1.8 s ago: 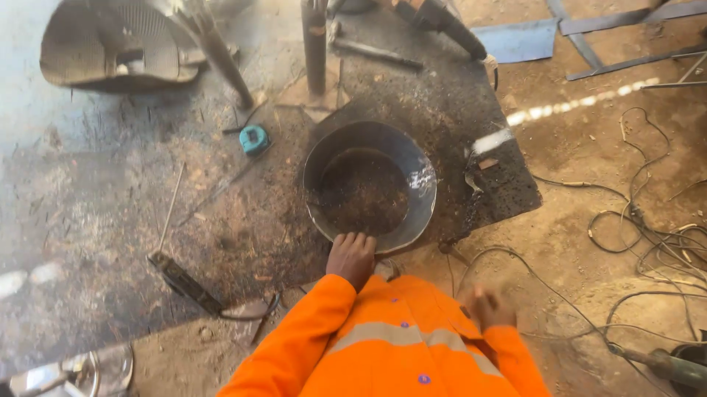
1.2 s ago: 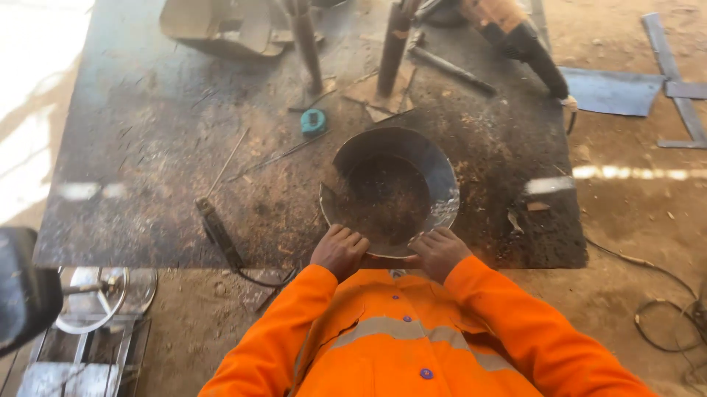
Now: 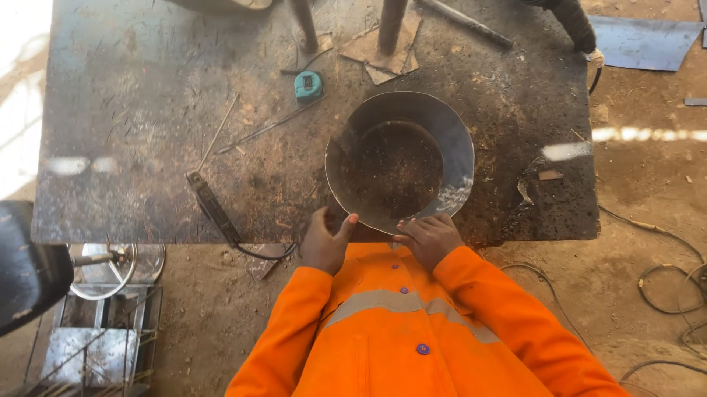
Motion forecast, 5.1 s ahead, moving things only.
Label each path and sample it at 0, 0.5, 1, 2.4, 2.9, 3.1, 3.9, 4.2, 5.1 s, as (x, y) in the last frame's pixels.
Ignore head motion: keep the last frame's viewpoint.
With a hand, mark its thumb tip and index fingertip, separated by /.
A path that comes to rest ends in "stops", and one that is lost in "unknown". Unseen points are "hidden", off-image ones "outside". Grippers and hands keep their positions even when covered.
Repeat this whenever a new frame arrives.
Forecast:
curved sheet metal ring: (399, 163) (373, 189) (376, 182) (400, 146) (440, 122) (416, 135) (386, 139) (371, 157) (353, 181)
left hand: (362, 212)/(333, 205) (312, 195)/(309, 179) (307, 187)/(303, 166) (337, 134)/(367, 162) (403, 169)/(408, 192) (392, 183)/(401, 205) (361, 190)/(385, 199) (298, 185)/(322, 194) (319, 231)/(307, 215)
right hand: (395, 236)/(402, 227) (470, 195)/(470, 195) (443, 185)/(444, 180) (468, 179)/(471, 174) (452, 172)/(440, 189) (436, 181)/(425, 192) (395, 202)/(402, 210) (413, 232)/(416, 224) (406, 203)/(414, 200)

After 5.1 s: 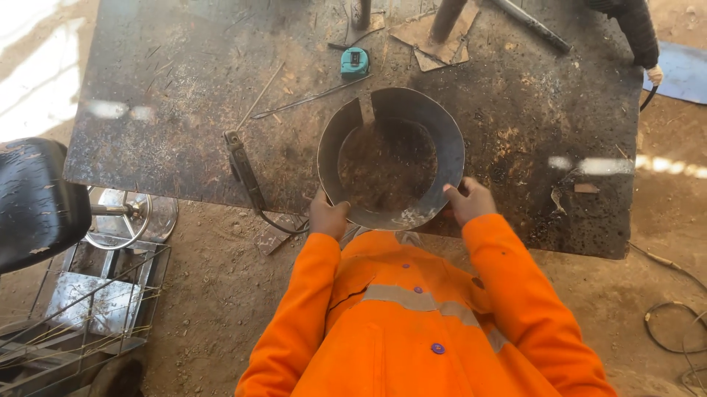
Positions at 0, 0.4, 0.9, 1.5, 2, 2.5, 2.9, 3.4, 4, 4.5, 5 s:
curved sheet metal ring: (391, 159) (392, 166) (394, 168) (396, 165) (395, 162) (396, 163) (395, 162) (396, 162) (396, 162) (396, 166) (553, 104)
left hand: (349, 204)/(338, 188) (325, 170)/(322, 156) (334, 130)/(327, 134) (349, 103)/(348, 123) (347, 103)/(345, 122) (348, 102)/(348, 121) (349, 102)/(348, 121) (350, 102)/(349, 120) (353, 100)/(351, 119) (352, 110)/(352, 119) (450, 107)/(468, 94)
right hand: (442, 188)/(449, 188) (432, 208)/(453, 207) (456, 134)/(459, 141) (445, 119)/(443, 127) (451, 125)/(449, 130) (447, 123)/(446, 129) (446, 123)/(446, 128) (446, 120)/(445, 125) (447, 118)/(444, 125) (450, 126)/(447, 127) (621, 146)/(633, 124)

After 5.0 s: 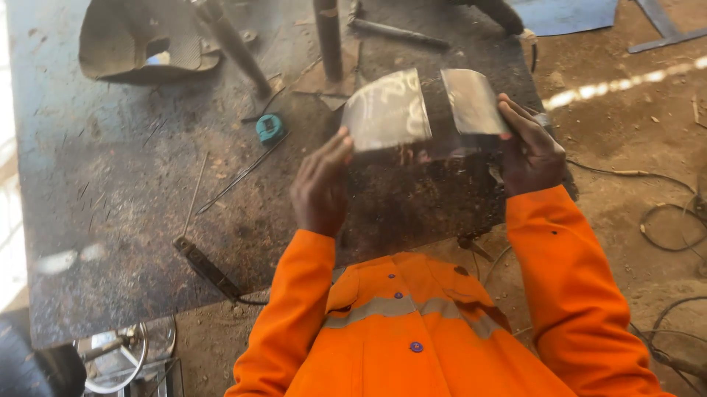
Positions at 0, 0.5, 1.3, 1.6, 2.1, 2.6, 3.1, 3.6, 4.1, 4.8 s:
curved sheet metal ring: (425, 121) (488, 165) (505, 163) (505, 165) (497, 163) (499, 164) (498, 168) (503, 168) (501, 167) (510, 182)
left hand: (343, 158)/(351, 142) (437, 162)/(430, 144) (473, 109)/(448, 138) (469, 115)/(449, 140) (470, 112)/(448, 135) (496, 180)/(474, 137) (441, 194)/(479, 144) (444, 193)/(482, 144) (445, 191)/(480, 141) (500, 157)/(480, 153)
right hand: (498, 132)/(500, 110) (561, 177)/(561, 162) (568, 183)/(574, 166) (569, 187)/(575, 168) (556, 123)/(531, 126) (555, 125)/(532, 139) (560, 129)/(536, 139) (560, 127)/(537, 138) (557, 127)/(535, 138) (564, 137)/(538, 151)

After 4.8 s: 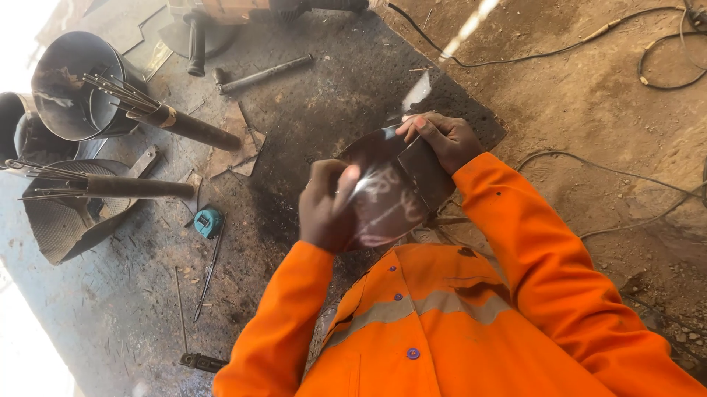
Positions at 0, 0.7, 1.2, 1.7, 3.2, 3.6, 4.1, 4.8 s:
curved sheet metal ring: (392, 185) (397, 179) (397, 172) (394, 173) stops
left hand: (362, 175)/(352, 174) (364, 147)/(343, 188) (366, 137)/(345, 181) (365, 138)/(345, 183) (365, 155)/(349, 196) stops

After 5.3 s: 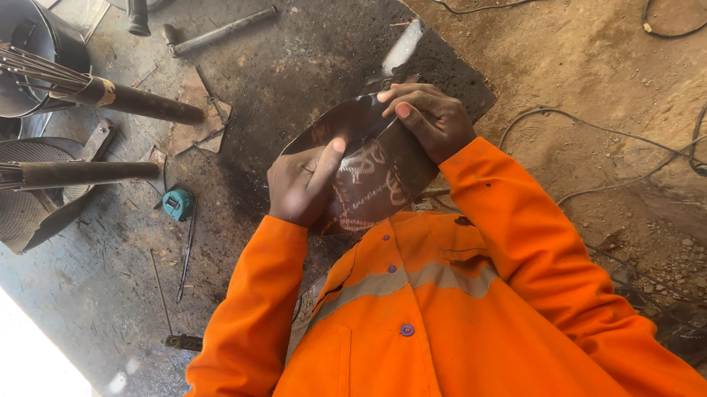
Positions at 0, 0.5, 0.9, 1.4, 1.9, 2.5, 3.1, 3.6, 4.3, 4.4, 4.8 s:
curved sheet metal ring: (361, 162) (361, 166) (361, 167) (360, 165) (359, 167) (359, 168) (361, 167) (361, 166) (369, 174) (369, 171) (380, 158)
left hand: (336, 141)/(322, 189) (335, 145)/(322, 194) (336, 144)/(326, 193) (341, 146)/(301, 176) (341, 148)/(302, 178) (342, 150)/(304, 182) (345, 152)/(316, 185) (343, 151)/(312, 185) (325, 175)/(306, 212) (308, 176)/(309, 211) (323, 165)/(335, 202)
right hand: (401, 102)/(385, 113) (400, 104)/(386, 117) (401, 103)/(387, 118) (401, 107)/(390, 123) (401, 107)/(390, 121) (402, 108)/(390, 122) (408, 114)/(393, 110) (409, 108)/(393, 109) (455, 100)/(444, 88) (481, 110)/(468, 112) (444, 147)/(411, 146)

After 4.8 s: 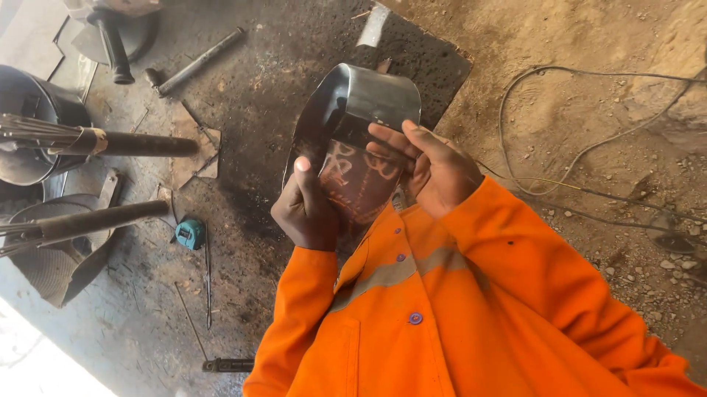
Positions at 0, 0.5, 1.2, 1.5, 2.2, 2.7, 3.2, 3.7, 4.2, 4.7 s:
curved sheet metal ring: (353, 149) (342, 155) (337, 158) (334, 159) (318, 161) (309, 163) (311, 150) (305, 148) (314, 146) (314, 153)
left hand: (300, 168)/(321, 201) (299, 172)/(318, 211) (298, 175)/(315, 218) (298, 184)/(318, 223) (314, 179)/(322, 188) (300, 134)/(313, 145) (315, 133)/(322, 150) (313, 127)/(321, 142) (323, 130)/(325, 147) (329, 134)/(328, 162)
right hand: (412, 124)/(381, 131) (397, 129)/(368, 132) (393, 130)/(363, 135) (382, 129)/(359, 137) (340, 136)/(333, 149) (323, 139)/(327, 146) (344, 159)/(344, 182) (344, 153)/(346, 181) (345, 148)/(348, 178) (356, 143)/(352, 173)

